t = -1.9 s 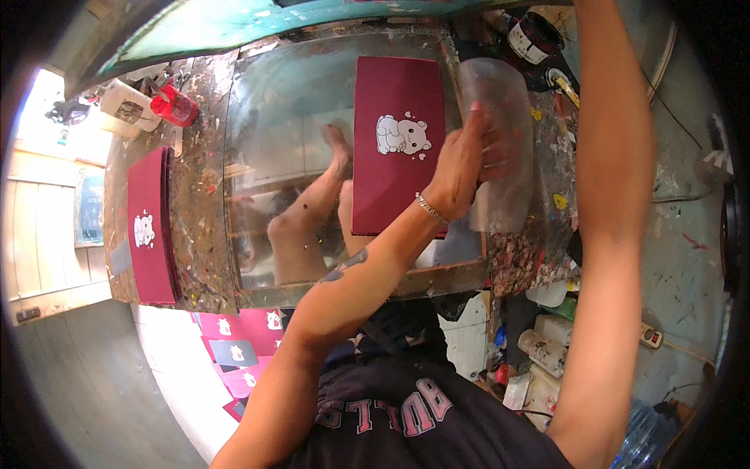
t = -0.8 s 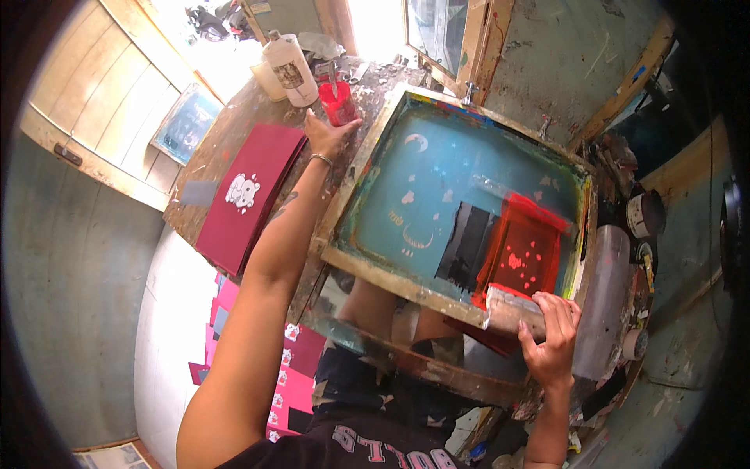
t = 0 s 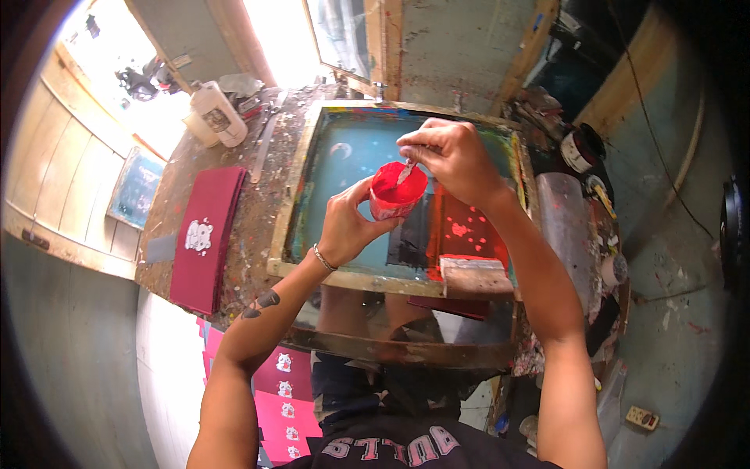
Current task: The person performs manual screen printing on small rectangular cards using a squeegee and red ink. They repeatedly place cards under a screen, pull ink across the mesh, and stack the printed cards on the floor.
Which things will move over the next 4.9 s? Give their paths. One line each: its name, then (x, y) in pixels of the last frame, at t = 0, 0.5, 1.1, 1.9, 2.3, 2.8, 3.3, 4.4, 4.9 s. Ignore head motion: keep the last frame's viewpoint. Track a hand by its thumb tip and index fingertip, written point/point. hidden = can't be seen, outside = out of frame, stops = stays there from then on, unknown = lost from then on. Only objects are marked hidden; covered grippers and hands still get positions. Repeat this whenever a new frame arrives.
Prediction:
wooden squeegee: (475, 277) (475, 277) (475, 277) (475, 277) (475, 277) (475, 277) (475, 277) (470, 225) (471, 187)
red ink cup: (396, 191) (459, 196) (442, 177) (428, 177) (430, 180) (451, 186) (461, 169) (262, 134) (268, 134)
ink-stained spoon: (407, 171) (454, 170) (499, 143) (498, 145) (493, 144) (515, 147) (468, 148) (255, 111) (270, 114)
left hand: (400, 218)/(388, 176) (442, 219)/(434, 178) (428, 204)/(420, 170) (419, 203)/(408, 170) (423, 207)/(413, 172) (444, 213)/(434, 182) (462, 198)/(449, 162) (272, 145)/(253, 138) (278, 203)/(273, 190)
right hand: (406, 150)/(404, 131) (477, 162)/(471, 155) (538, 126)/(531, 123) (524, 126)/(518, 122) (519, 124)/(513, 120) (551, 122)/(543, 121) (475, 129)/(472, 120) (491, 227)/(480, 209) (487, 180)/(474, 171)

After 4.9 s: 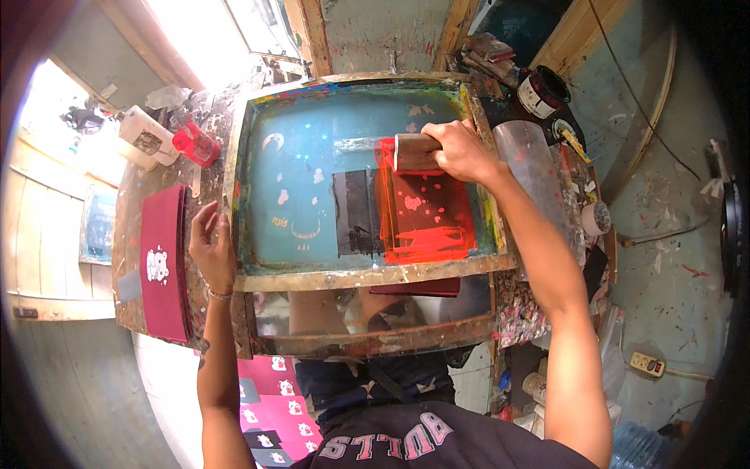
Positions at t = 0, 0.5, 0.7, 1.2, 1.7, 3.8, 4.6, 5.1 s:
wooden screen printing frame: (363, 182) (363, 182) (369, 178) (363, 179) (360, 183) (421, 15) (386, 16) (386, 15)
wooden squeegee: (424, 152) (425, 206) (431, 235) (436, 212) (424, 165) hidden hidden hidden
maroon card with bear print: hidden hidden hidden hidden hidden (281, 442) outside outside
left hand: (221, 212)/(215, 200) (326, 299)/(315, 262) (327, 291)/(322, 262) (327, 288)/(322, 265) (332, 291)/(323, 267) (296, 459)/(303, 467) outside outside
right hand: (441, 142)/(426, 135) (444, 209)/(430, 193) (447, 237)/(436, 220) (451, 209)/(439, 194) (442, 166)/(428, 153) outside outside outside

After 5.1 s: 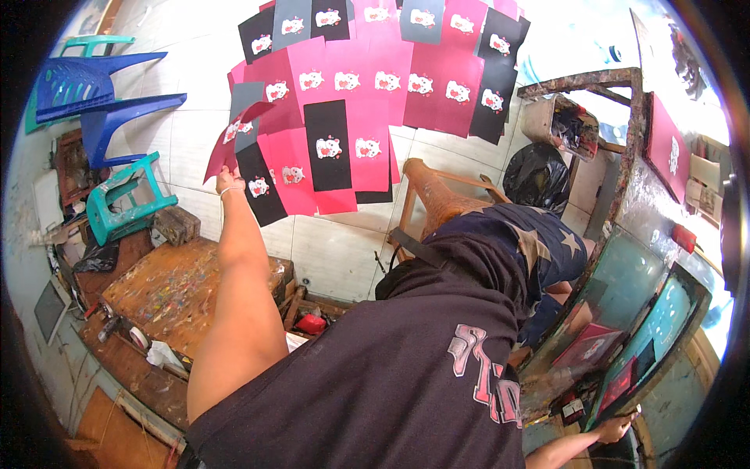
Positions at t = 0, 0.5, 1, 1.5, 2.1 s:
wooden screen printing frame: (647, 346) (646, 344) (650, 349) (640, 364) (646, 359)
maroon card with bear print: (236, 136) (254, 75) (282, 97) (428, 37) (501, 29)
left hand: (219, 165)/(226, 161) (232, 93)/(235, 95) (271, 100)/(270, 103) (426, 12)/(417, 18) (494, 57)/(490, 68)
right hand: (635, 412)/(630, 417) (634, 412)/(626, 415) (631, 416)/(631, 417) (613, 437)/(611, 437) (620, 442)/(615, 441)

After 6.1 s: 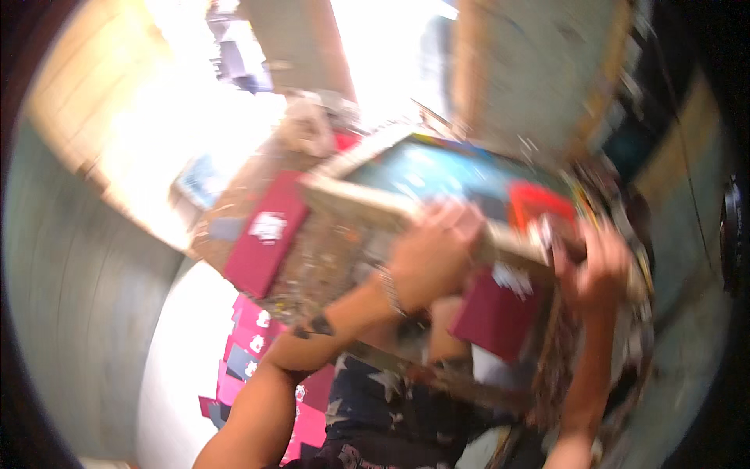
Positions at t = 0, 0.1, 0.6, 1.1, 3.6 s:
wooden screen printing frame: (469, 197) (482, 221) (494, 243) (490, 240) (551, 114)
wooden squeegee: (562, 238) (550, 302) (527, 283) (540, 220) hidden
maroon card with bear print: (498, 307) (498, 307) (498, 307) (498, 307) (252, 342)
left hand: (489, 263)/(488, 227) (472, 290)/(478, 272) (451, 320)/(451, 300) (447, 324)/(450, 303) (260, 365)/(261, 366)
right hand: (561, 206)/(586, 182) (543, 297)/(568, 273) (544, 293)/(537, 279) (554, 229)/(545, 213) (657, 123)/(658, 125)

